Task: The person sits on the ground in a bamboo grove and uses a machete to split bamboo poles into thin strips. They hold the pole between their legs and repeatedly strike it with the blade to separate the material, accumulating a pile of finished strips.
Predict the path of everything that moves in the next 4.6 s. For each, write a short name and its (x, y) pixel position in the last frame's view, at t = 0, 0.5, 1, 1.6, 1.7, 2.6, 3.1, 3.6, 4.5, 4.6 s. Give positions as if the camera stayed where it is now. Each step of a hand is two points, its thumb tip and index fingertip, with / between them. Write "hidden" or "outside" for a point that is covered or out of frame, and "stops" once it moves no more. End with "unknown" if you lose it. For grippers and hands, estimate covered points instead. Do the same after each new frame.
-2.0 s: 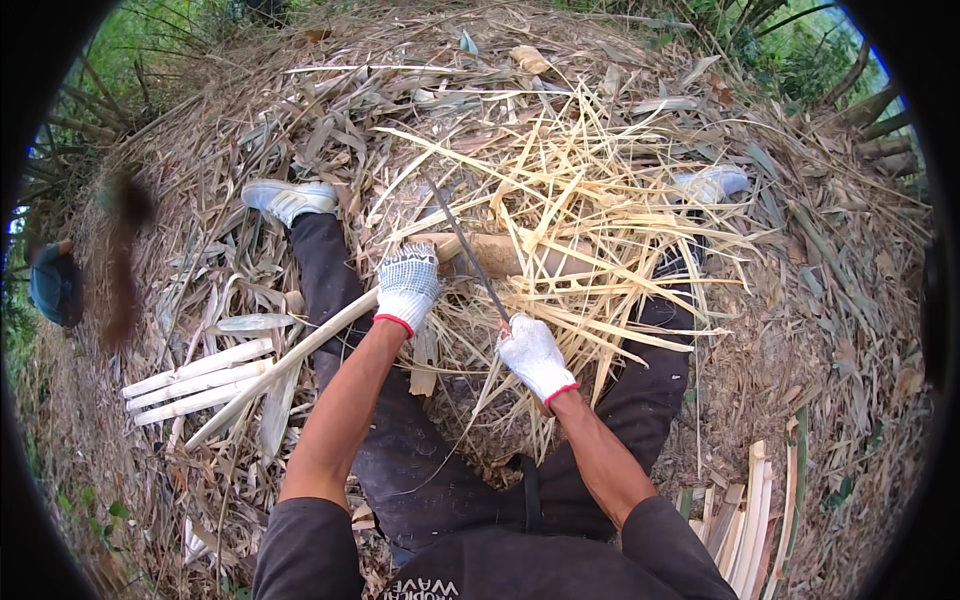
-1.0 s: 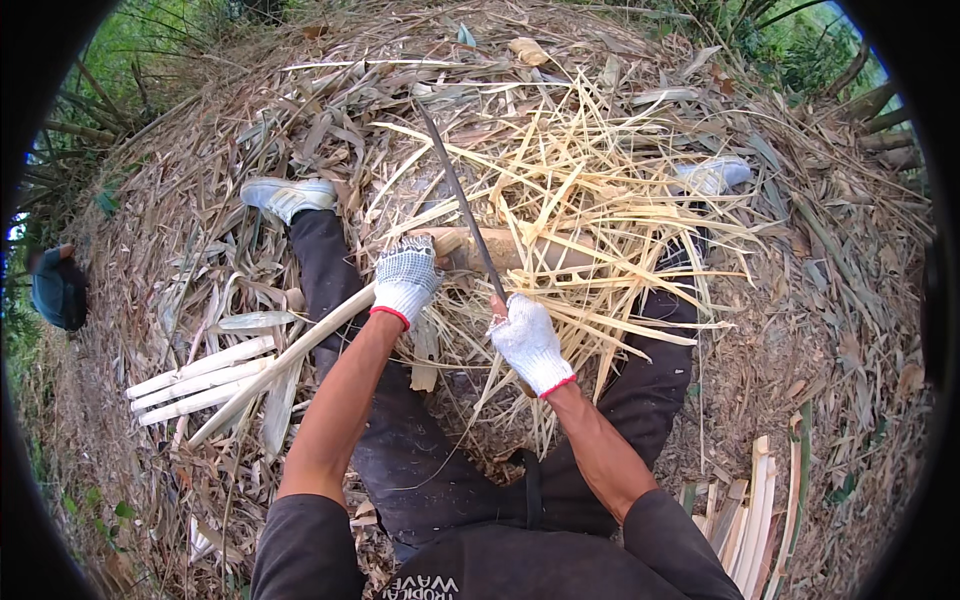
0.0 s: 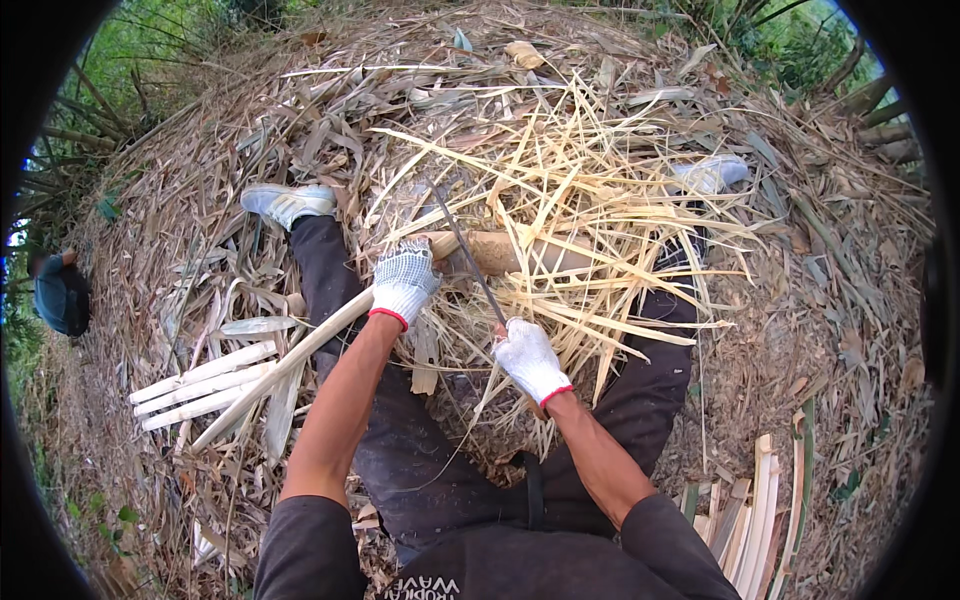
machete with wooden handle: (480, 277) (474, 265) (476, 255) (497, 280) (494, 279) (474, 348) (446, 368) (445, 360) (449, 397) (459, 382)
long pale bamboo slat: (333, 324) (333, 326) (333, 326) (332, 364) (322, 398) (335, 478) (333, 470) (330, 467) (158, 437) (289, 399)
left hand: (441, 267)/(420, 251) (442, 265)/(420, 252) (439, 268)/(420, 254) (429, 321)/(415, 302) (415, 359)/(408, 330) (311, 473)/(310, 460) (300, 464)/(317, 456) (261, 447)/(268, 434) (200, 471)/(145, 422) (296, 427)/(260, 394)
right hand: (495, 326)/(504, 337) (494, 322)/(504, 333) (494, 321)/(504, 333) (515, 321)/(519, 330) (517, 327)/(528, 327) (532, 468)/(525, 441) (534, 490)/(537, 455) (545, 481)/(547, 451) (473, 464)/(464, 438) (554, 412)/(536, 359)

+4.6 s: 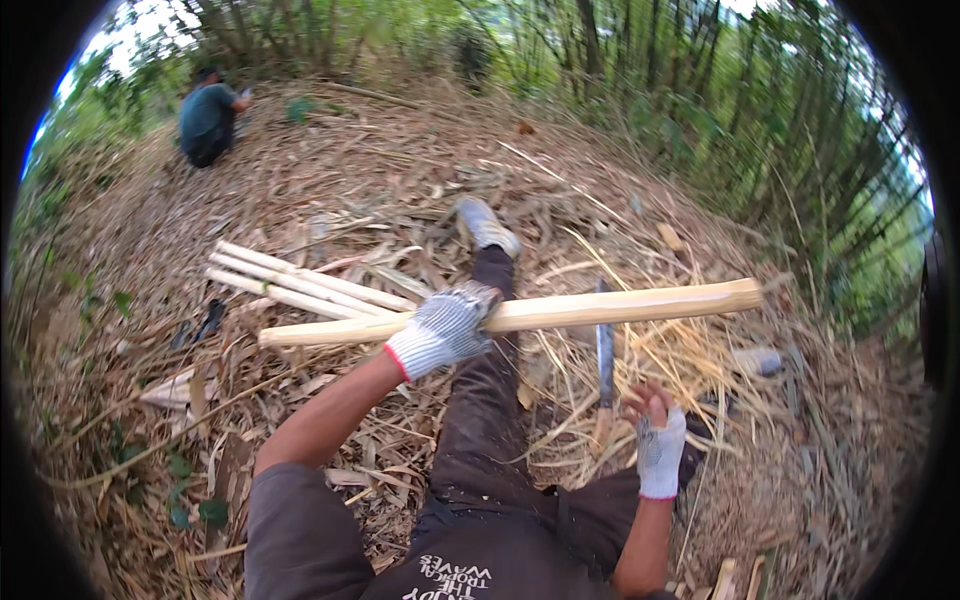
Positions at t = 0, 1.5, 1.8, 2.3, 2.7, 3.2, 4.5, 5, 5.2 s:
machete with wooden handle: (606, 371) (621, 370) (624, 366) (642, 363) (636, 360) (624, 341) (626, 362) (626, 361) (635, 344)
long pale bamboo slat: (507, 316) (518, 412) (529, 403) (515, 394) (480, 366) (507, 340) (484, 330) stops
left hand: (491, 337)/(487, 301) (461, 244)/(460, 228) (562, 412)/(543, 405) (514, 383)/(478, 402) (478, 361)/(446, 384) (529, 339)/(511, 330) (557, 344)/(556, 324) (571, 338)/(559, 328) (575, 333)/(557, 330)
right hand: (657, 397)/(647, 381) (648, 445)/(642, 439) (654, 434)/(653, 427) (634, 412)/(637, 398) (598, 369)/(597, 374) (596, 356)/(597, 343) (615, 411)/(628, 404) (617, 414)/(624, 415) (624, 400)/(631, 398)

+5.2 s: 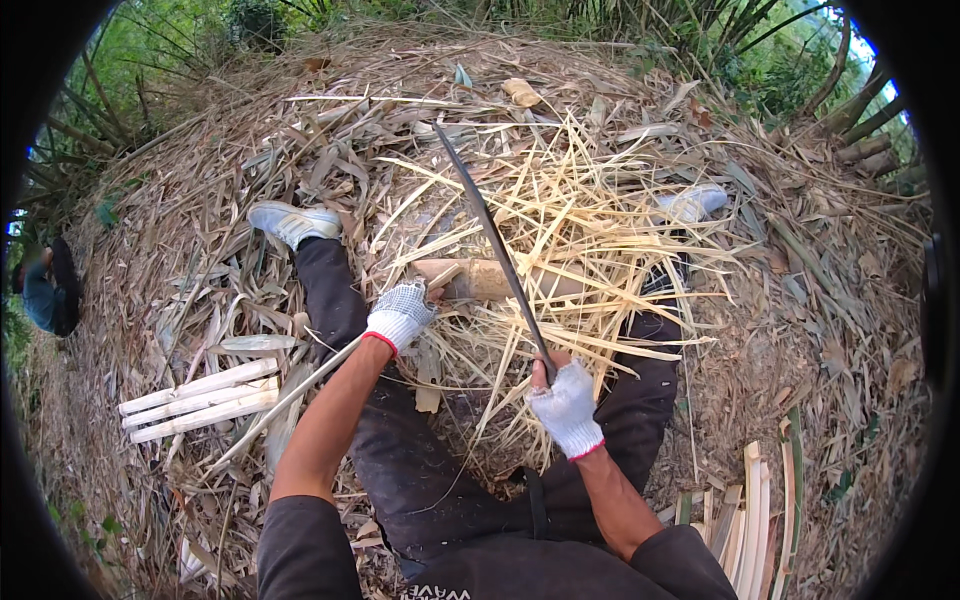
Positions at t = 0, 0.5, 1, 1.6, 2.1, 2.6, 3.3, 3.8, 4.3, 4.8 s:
machete with wooden handle: (514, 285) (492, 301) (484, 289) (483, 273) (493, 303) (493, 307) (489, 303) (490, 299) (492, 307) (480, 288)
right hand: (535, 369)/(543, 359) (515, 349)/(525, 360) (510, 344)/(518, 347) (508, 343)/(516, 348) (506, 349)/(517, 360) (510, 350)/(518, 360) (504, 352)/(513, 364) (512, 347)/(522, 357) (519, 353)/(525, 358) (507, 341)/(517, 350)

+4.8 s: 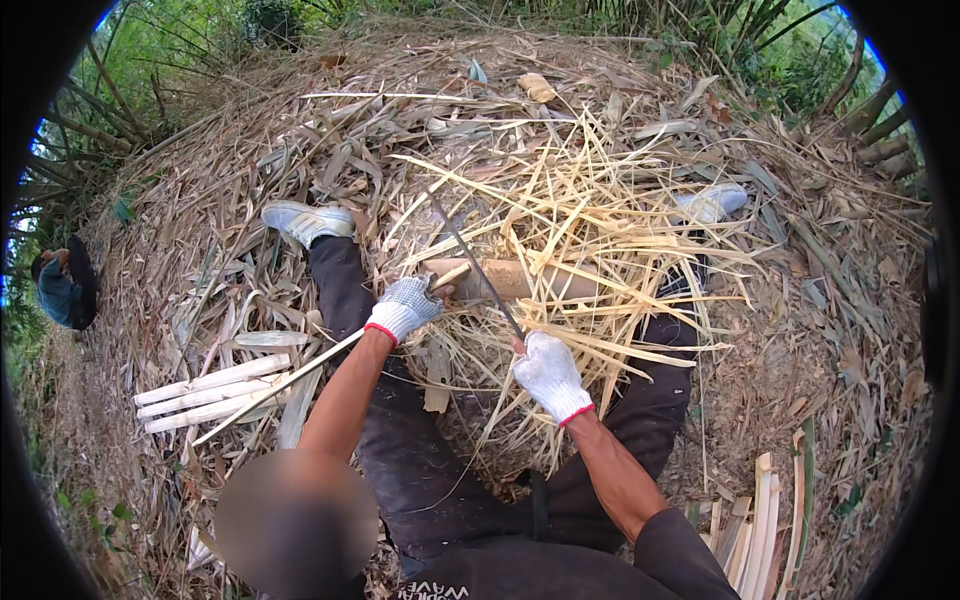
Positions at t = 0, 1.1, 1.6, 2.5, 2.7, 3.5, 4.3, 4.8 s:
machete with wooden handle: (490, 288) (494, 268) (502, 297) (496, 309) (490, 289) (491, 290) (489, 294) (490, 301)

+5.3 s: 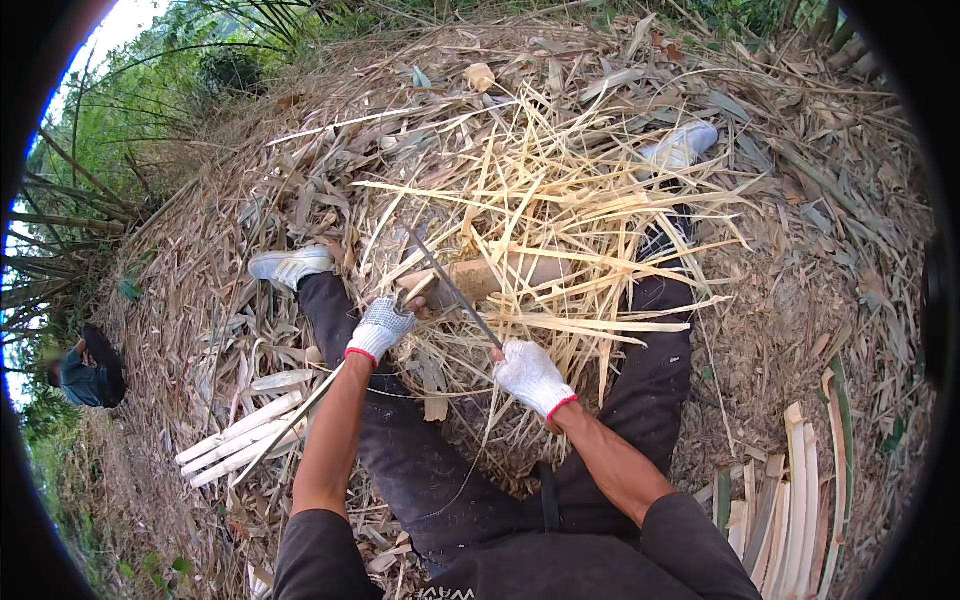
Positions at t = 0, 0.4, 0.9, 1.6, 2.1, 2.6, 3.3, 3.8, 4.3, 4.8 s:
machete with wooden handle: (468, 307) (468, 307) (461, 291) (462, 291) (467, 308) (470, 305) (468, 307) (464, 300) (504, 317) (549, 288)
left hand: (422, 301)/(403, 301) (422, 302)/(403, 302) (421, 301)/(402, 302) (419, 302)/(400, 303) (429, 320)/(409, 303) (433, 323)/(405, 313) (426, 312)/(411, 294) (435, 302)/(416, 295) (329, 377)/(319, 367) (324, 406)/(312, 388)
right hand: (495, 353)/(505, 363) (492, 354)/(504, 364) (490, 348)/(501, 360) (490, 348)/(501, 360) (497, 354)/(507, 363) (499, 352)/(511, 361) (497, 357)/(505, 365) (490, 346)/(501, 354) (512, 357)/(513, 360) (590, 357)/(595, 316)

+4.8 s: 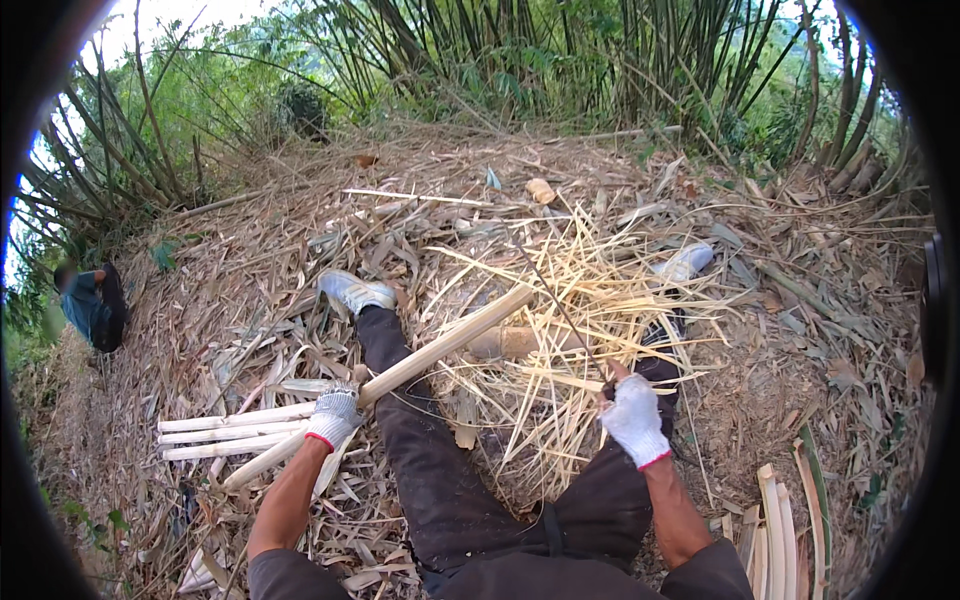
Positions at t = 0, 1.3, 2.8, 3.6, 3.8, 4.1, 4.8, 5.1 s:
machete with wooden handle: (582, 342) (667, 311) (656, 319) (698, 321) (616, 385) (655, 312) (673, 309) (641, 349)
long pale bamboo slat: (382, 384) (522, 431) (525, 429) (536, 433) (527, 435) (525, 437) (532, 447) (522, 442)
left hand: (362, 413)/(355, 395) (497, 502)/(479, 491) (495, 502)/(470, 483) (502, 518)/(486, 509) (507, 511)/(493, 505) (499, 517)/(483, 512) (499, 522)/(486, 514) (489, 523)/(477, 516)
right hand: (603, 395)/(611, 365) (703, 377)/(711, 366) (700, 384)/(707, 375) (700, 391)/(709, 387) (668, 426)/(681, 414) (692, 381)/(701, 372) (709, 366)/(715, 360) (698, 382)/(707, 374)

